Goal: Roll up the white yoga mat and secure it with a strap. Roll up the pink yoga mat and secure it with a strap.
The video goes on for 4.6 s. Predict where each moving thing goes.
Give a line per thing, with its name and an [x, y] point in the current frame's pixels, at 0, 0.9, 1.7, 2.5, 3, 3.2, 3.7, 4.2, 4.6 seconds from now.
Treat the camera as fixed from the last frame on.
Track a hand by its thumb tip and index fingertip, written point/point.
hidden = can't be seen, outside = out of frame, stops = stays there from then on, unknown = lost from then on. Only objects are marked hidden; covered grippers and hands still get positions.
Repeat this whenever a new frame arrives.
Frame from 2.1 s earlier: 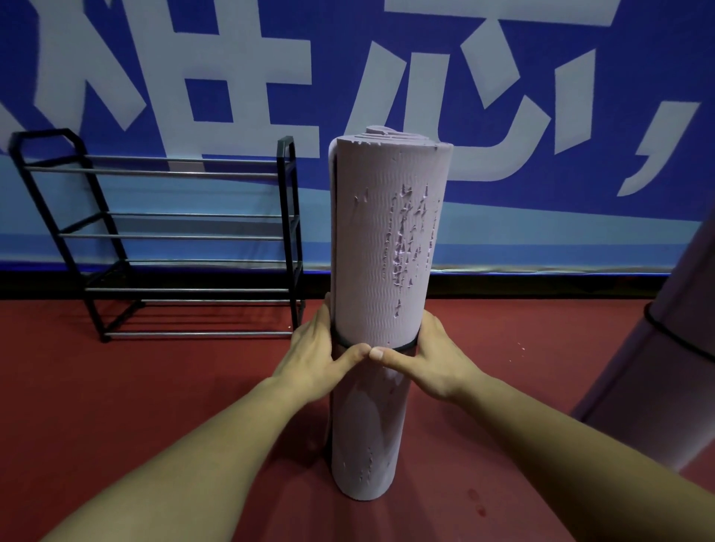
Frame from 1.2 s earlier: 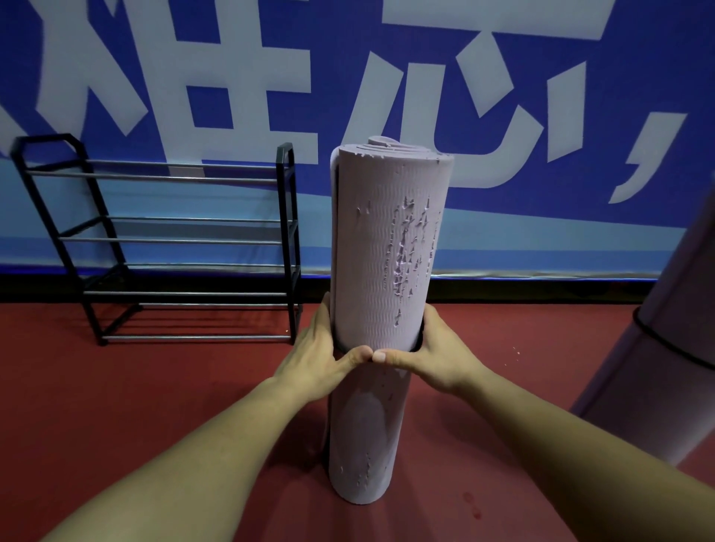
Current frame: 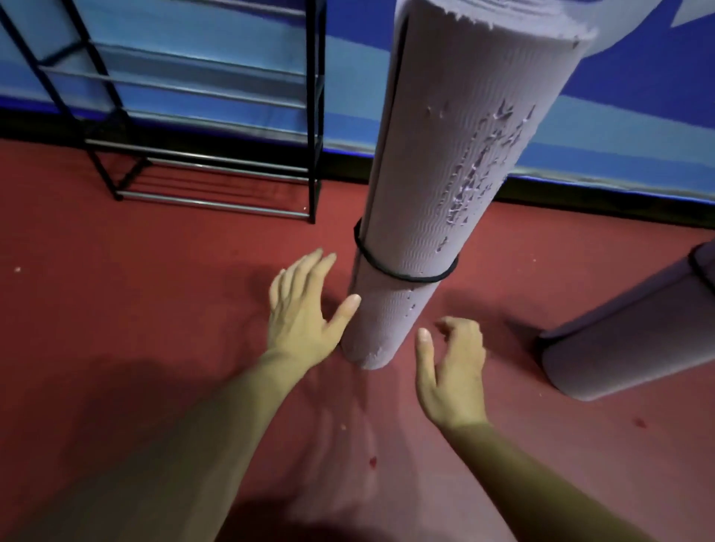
right hand: [426, 332]/[435, 324] outside unknown

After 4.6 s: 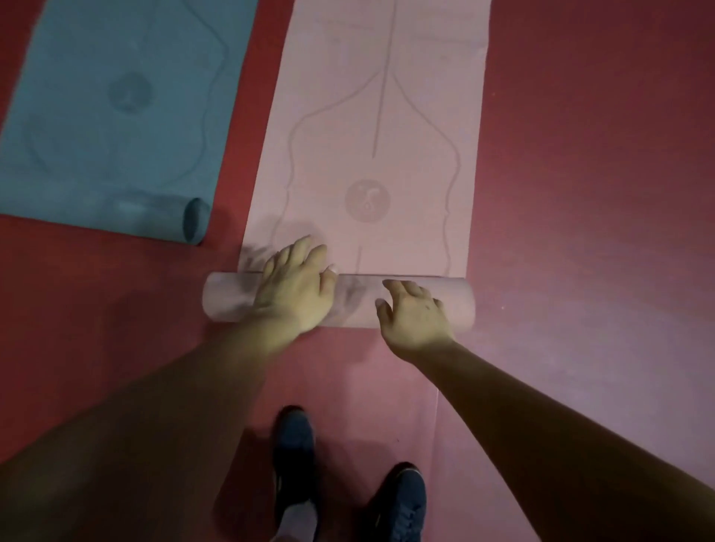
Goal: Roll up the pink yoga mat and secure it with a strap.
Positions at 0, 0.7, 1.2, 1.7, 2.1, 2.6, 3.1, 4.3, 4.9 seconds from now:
pink yoga mat: [371, 173] [362, 239] [357, 273] [347, 309] [347, 340] [349, 342] [349, 334] [346, 357] [347, 356]
left hand: [329, 265]/[322, 243] [337, 327]/[325, 303] [325, 400]/[317, 380] [331, 475]/[323, 450] [306, 530]/[302, 499] [305, 540]/[301, 517] outside/[300, 531] outside outside
right hand: [383, 298]/[387, 281] [350, 333]/[370, 315] [339, 406]/[358, 387] [339, 487]/[350, 464] [324, 534]/[341, 511] outside/[335, 527] outside/[327, 530] outside outside

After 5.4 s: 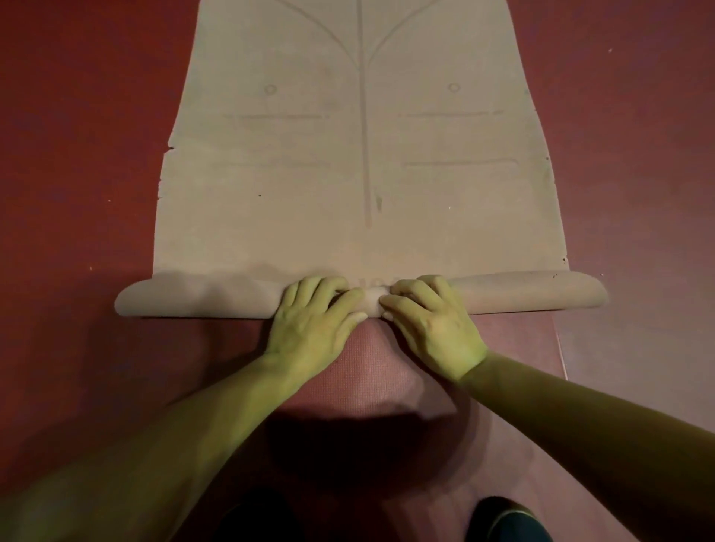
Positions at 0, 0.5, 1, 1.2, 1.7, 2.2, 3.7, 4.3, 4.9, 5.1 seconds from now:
pink yoga mat: [363, 177] [364, 169] [365, 166] [365, 165] [364, 157] [364, 144] [365, 126] stops
left hand: [359, 307]/[352, 290] [358, 291]/[353, 277] [355, 291]/[350, 274] [355, 287]/[349, 268] [356, 284]/[351, 267] [361, 280]/[358, 262] [358, 262]/[352, 245] [356, 258]/[352, 245] [352, 251]/[348, 238] [354, 251]/[348, 235]
right hand: [389, 307]/[386, 297] [381, 300]/[384, 284] [381, 297]/[384, 274] [382, 294]/[383, 276] [382, 287]/[381, 263] [379, 272]/[380, 259] [379, 256]/[385, 244] [377, 251]/[380, 237] stops

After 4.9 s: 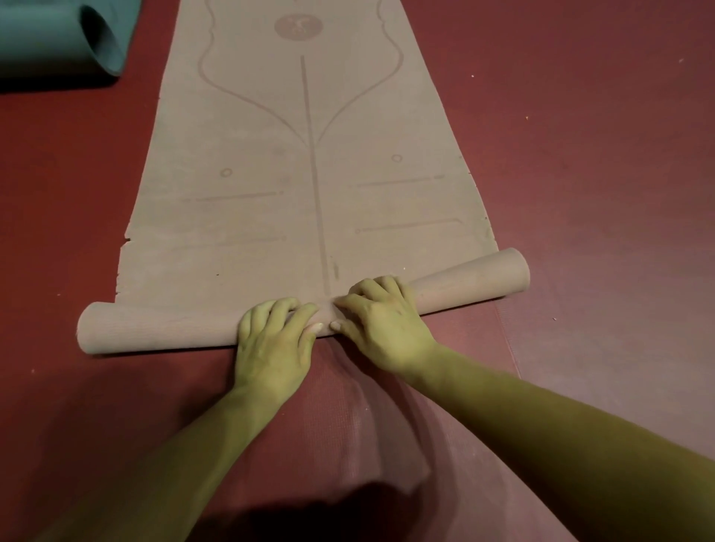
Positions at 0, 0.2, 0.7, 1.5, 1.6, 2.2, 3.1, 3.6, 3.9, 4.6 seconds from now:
pink yoga mat: [313, 203] [314, 204] [314, 202] [309, 197] [309, 197] [303, 189] [289, 172] [304, 161] [307, 158] [302, 152]
left hand: [311, 324]/[308, 310] [313, 323]/[308, 307] [309, 321]/[304, 305] [310, 307]/[303, 293] [311, 310]/[305, 291] [316, 303]/[313, 282] [303, 276]/[302, 262] [310, 280]/[301, 261] [306, 263]/[302, 248] [307, 243]/[300, 236]
right hand: [335, 319]/[341, 304] [336, 321]/[340, 304] [336, 315]/[342, 298] [338, 311]/[341, 294] [338, 307]/[340, 292] [333, 299]/[338, 284] [328, 283]/[335, 259] [335, 272]/[338, 259] [328, 271]/[332, 252] [325, 251]/[331, 233]

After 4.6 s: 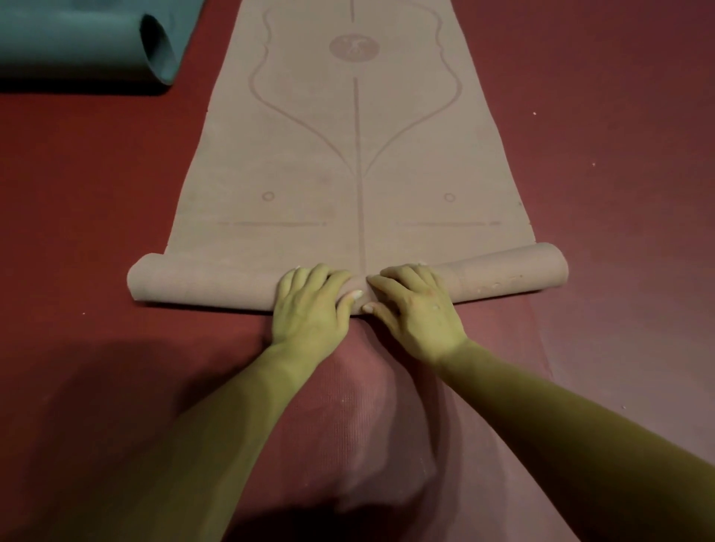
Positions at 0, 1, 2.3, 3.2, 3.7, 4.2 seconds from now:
pink yoga mat: [355, 190] [335, 153] [352, 128] [352, 124] [353, 119] [352, 116]
left hand: [350, 289]/[341, 277] [342, 286]/[335, 262] [345, 247]/[341, 235] [349, 239]/[340, 226] [346, 228]/[340, 218] [343, 222]/[336, 212]
right hand: [369, 300]/[376, 278] [358, 289]/[371, 269] [363, 254]/[372, 238] [362, 244]/[375, 226] [360, 236]/[375, 216] [360, 230]/[377, 205]

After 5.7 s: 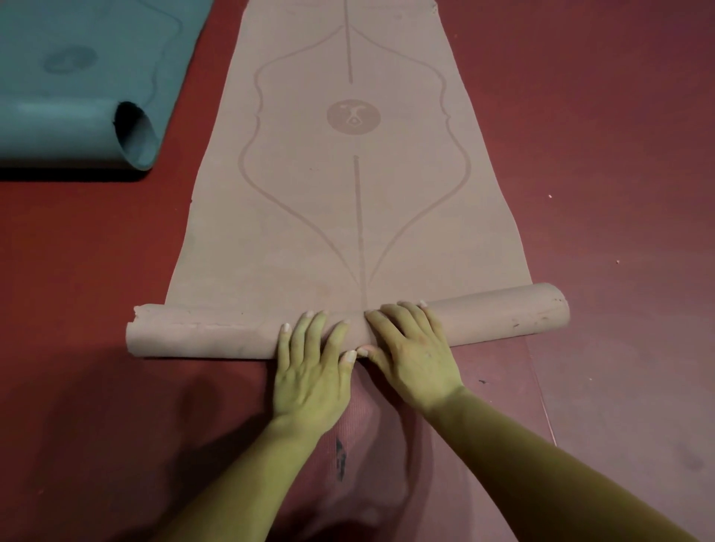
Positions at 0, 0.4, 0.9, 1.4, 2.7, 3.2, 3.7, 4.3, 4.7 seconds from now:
pink yoga mat: [356, 221] [358, 216] [358, 203] [360, 191] [354, 158] [353, 155] [352, 148] [349, 143] [347, 138]
left hand: [346, 349]/[338, 321] [342, 326]/[338, 305] [345, 314]/[341, 295] [346, 302]/[338, 285] [352, 257]/[341, 248] [352, 259]/[340, 243] [351, 239]/[340, 225] [348, 226]/[341, 218] [344, 238]/[341, 222]
right hand: [363, 341]/[376, 313] [366, 331]/[378, 302] [365, 325]/[378, 289] [368, 300]/[374, 270] [363, 266]/[371, 240] [363, 264]/[371, 235] [362, 254]/[373, 228] [360, 245]/[373, 218] [359, 240]/[373, 214]

